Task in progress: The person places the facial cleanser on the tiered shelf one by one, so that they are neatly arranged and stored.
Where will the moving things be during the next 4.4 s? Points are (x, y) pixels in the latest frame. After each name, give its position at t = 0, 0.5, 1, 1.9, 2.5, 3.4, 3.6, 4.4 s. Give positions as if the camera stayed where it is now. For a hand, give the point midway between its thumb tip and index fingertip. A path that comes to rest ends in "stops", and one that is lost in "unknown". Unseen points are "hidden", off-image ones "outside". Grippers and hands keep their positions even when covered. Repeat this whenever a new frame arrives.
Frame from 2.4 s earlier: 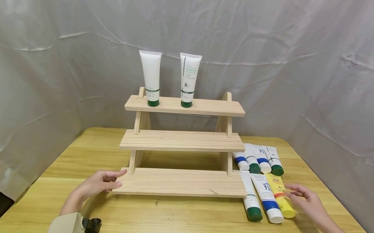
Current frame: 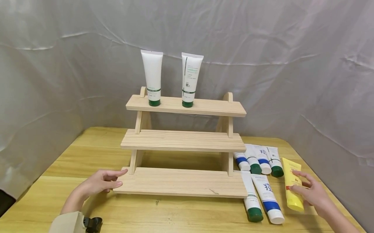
yellow cleanser tube: (293, 184) (284, 170) (277, 159) (266, 130) (254, 114) (234, 89) (232, 86) (221, 84)
right hand: (290, 178) (280, 166) (275, 157) (263, 128) (252, 111) (231, 90) (227, 88) (217, 87)

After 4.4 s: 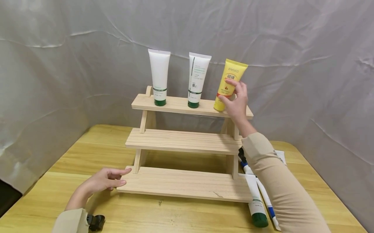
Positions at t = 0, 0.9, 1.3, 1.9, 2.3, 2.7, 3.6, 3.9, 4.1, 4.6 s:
right hand: (224, 88) (220, 92) (221, 97) (236, 106) (243, 115) (247, 127) (261, 151) (266, 158) (268, 165) (273, 181)

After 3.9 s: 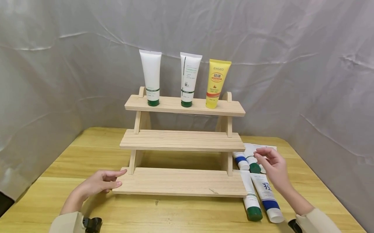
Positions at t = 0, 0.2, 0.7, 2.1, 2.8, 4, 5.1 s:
white tube with blue band: (266, 197) (266, 197) (266, 197) (267, 196) (269, 197) (269, 172) (240, 150)
right hand: (258, 153) (261, 160) (266, 175) (266, 190) (266, 190) (267, 166) (239, 147)

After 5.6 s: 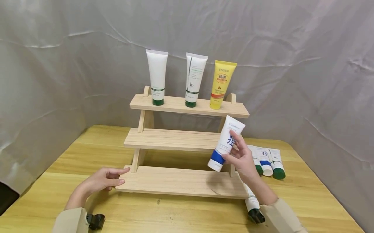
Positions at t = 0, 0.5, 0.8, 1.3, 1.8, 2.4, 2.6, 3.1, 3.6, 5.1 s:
white tube with blue band: (226, 143) (208, 135) (199, 130) (183, 121) (171, 116) (155, 117) stops
right hand: (227, 143) (210, 136) (200, 130) (183, 122) (169, 118) (155, 119) (156, 121) (160, 124) (174, 132) (216, 158)

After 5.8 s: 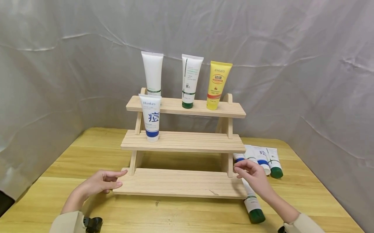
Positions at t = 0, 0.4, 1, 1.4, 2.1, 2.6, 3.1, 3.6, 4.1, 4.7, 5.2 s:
white tube with green cap: (251, 199) (251, 199) (251, 199) (251, 199) (251, 198) (251, 198) (253, 193) (256, 182) (254, 166) (246, 152) (234, 139)
right hand: (236, 167) (244, 174) (250, 184) (249, 187) (247, 188) (246, 190) (251, 186) (255, 174) (255, 160) (247, 147) (235, 135)

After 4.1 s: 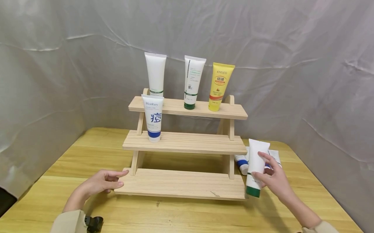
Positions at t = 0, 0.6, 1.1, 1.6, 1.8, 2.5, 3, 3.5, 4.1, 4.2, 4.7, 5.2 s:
white tube with green cap: (256, 168) (248, 153) (236, 141) (221, 130) (215, 126) (193, 120) (190, 119) stops
right hand: (256, 161) (249, 148) (237, 136) (222, 127) (215, 124) (192, 119) (188, 120) (188, 122) (198, 125) (200, 126) (208, 136) (221, 144)

